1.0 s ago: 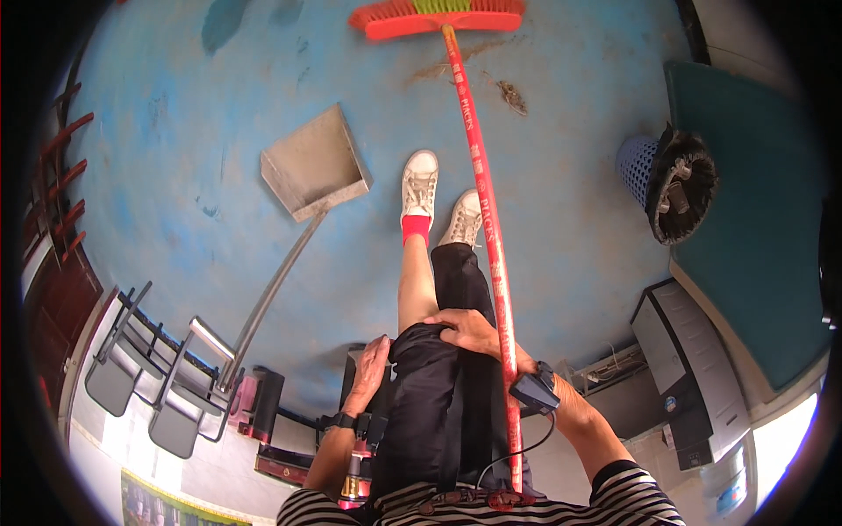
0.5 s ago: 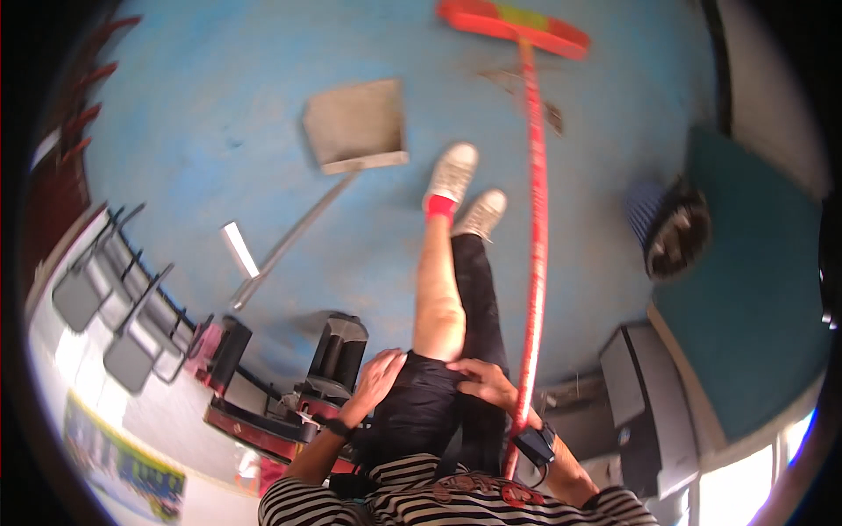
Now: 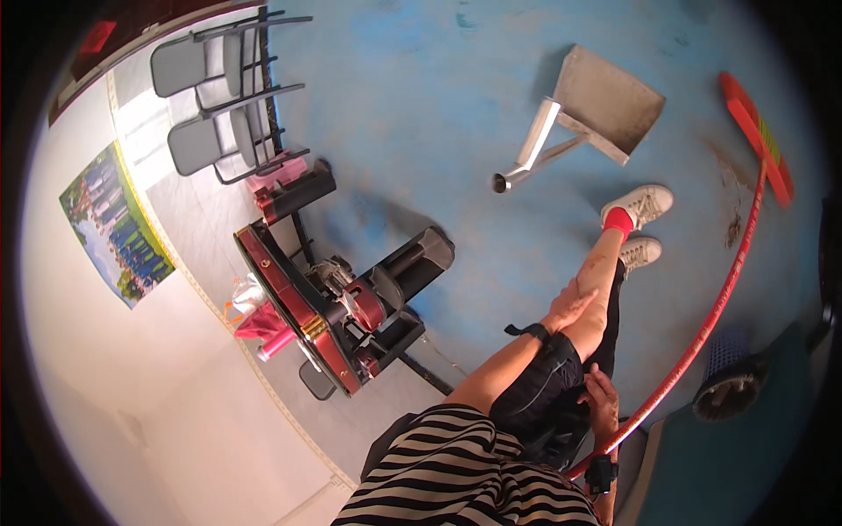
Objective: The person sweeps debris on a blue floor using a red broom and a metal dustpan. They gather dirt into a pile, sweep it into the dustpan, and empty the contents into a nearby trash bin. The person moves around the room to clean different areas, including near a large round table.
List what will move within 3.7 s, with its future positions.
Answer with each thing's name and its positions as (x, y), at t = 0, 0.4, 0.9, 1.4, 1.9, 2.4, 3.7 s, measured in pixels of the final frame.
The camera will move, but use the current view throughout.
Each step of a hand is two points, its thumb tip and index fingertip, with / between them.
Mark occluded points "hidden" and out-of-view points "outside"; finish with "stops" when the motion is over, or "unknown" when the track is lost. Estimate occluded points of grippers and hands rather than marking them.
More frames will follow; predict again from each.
red push broom with red and green bristles: (734, 274) (734, 274) (752, 276) (731, 340) (748, 417) (679, 495) hidden
left hand: (594, 292)/(578, 283) (586, 305)/(589, 298) (575, 309)/(567, 286) (525, 236)/(517, 236) (446, 137)/(450, 137) (467, 236)/(465, 219) (283, 325)/(287, 331)
right hand: (590, 383)/(588, 369) (614, 380)/(606, 375) (661, 412)/(655, 401) (635, 465)/(638, 452) (617, 522)/(622, 508) outside/(662, 525) (503, 371)/(502, 352)

